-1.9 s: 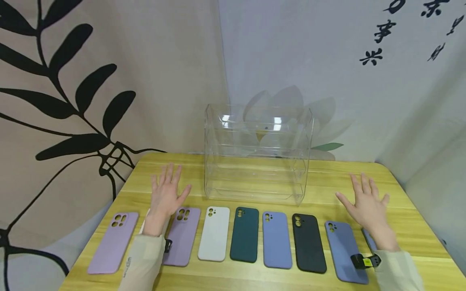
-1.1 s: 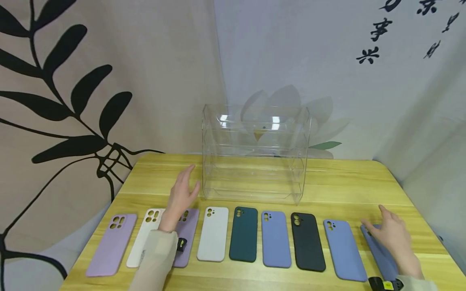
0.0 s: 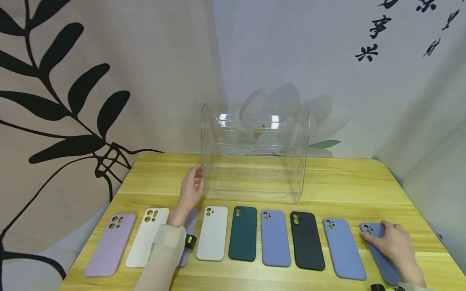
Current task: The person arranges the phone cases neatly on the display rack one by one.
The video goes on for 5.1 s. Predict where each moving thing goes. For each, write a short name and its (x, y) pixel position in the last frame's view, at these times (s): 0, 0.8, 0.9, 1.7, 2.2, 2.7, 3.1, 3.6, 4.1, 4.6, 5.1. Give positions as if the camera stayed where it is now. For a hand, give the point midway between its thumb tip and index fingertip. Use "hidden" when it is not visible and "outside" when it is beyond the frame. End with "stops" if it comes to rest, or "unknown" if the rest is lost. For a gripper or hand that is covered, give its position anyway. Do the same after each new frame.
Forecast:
periwinkle blue phone case: (383, 254) (382, 250) (381, 246) (363, 225) (346, 212) (328, 197) (309, 180) (284, 160) (256, 141) (234, 122) (225, 117)
right hand: (369, 227) (368, 222) (367, 219) (349, 201) (335, 187) (315, 173) (297, 157) (275, 138) (250, 121) (229, 101) (221, 97)

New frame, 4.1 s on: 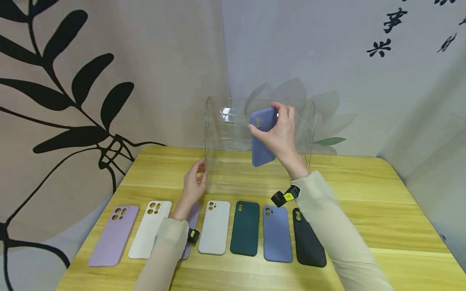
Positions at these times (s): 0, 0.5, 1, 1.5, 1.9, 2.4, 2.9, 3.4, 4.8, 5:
periwinkle blue phone case: (264, 137) (241, 116) (232, 111) (230, 116) (227, 121) stops
right hand: (256, 116) (236, 95) (228, 91) (225, 97) (220, 102) (219, 102) (220, 102) (225, 103) (255, 134) (259, 140)

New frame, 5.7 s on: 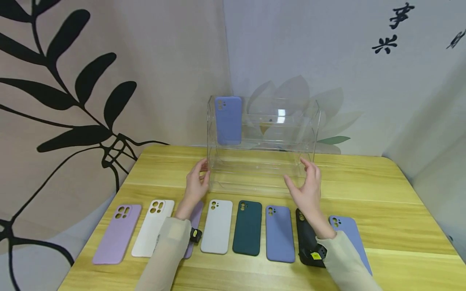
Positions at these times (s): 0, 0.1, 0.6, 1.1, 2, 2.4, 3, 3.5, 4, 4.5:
periwinkle blue phone case: (350, 246) (350, 246) (350, 246) (350, 246) (350, 246) (349, 247) (349, 241) (343, 231) (332, 214) (319, 200)
right hand: (289, 168) (293, 171) (309, 185) (325, 200) (335, 218) (334, 218) (334, 213) (329, 202) (320, 188) (310, 178)

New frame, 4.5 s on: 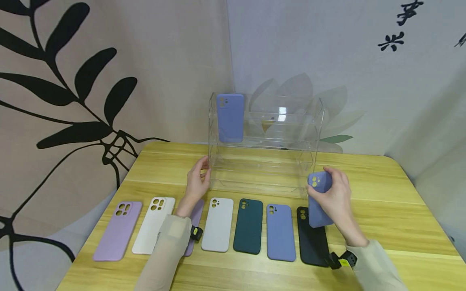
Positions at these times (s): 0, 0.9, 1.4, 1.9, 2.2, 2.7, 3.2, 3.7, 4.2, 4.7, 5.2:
periwinkle blue phone case: (321, 200) (298, 161) (287, 135) (274, 114) (270, 111) (266, 117) (267, 120) stops
right hand: (313, 178) (289, 141) (280, 114) (269, 94) (265, 92) (261, 98) (260, 100) (263, 104) (268, 115) (271, 133) (277, 152)

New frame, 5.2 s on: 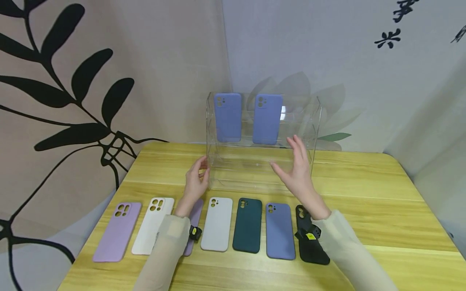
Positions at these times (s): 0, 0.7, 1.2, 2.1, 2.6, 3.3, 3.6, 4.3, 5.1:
black phone case: (312, 235) (312, 235) (312, 235) (312, 235) (313, 232) (318, 229) (319, 219) (311, 185) (304, 142)
right hand: (275, 151) (289, 179) (296, 195) (300, 211) (302, 213) (308, 210) (309, 201) (310, 170) (304, 122)

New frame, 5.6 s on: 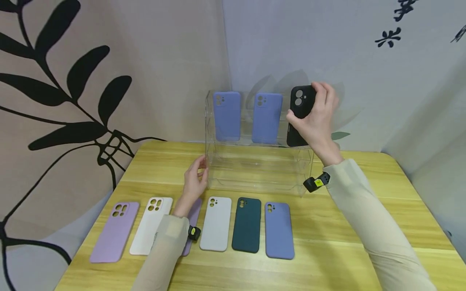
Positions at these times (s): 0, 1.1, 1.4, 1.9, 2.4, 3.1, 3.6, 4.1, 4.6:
right hand: (297, 96) (294, 92) (291, 97) (290, 104) (291, 104) (298, 104) (303, 112) (302, 125) (299, 142)

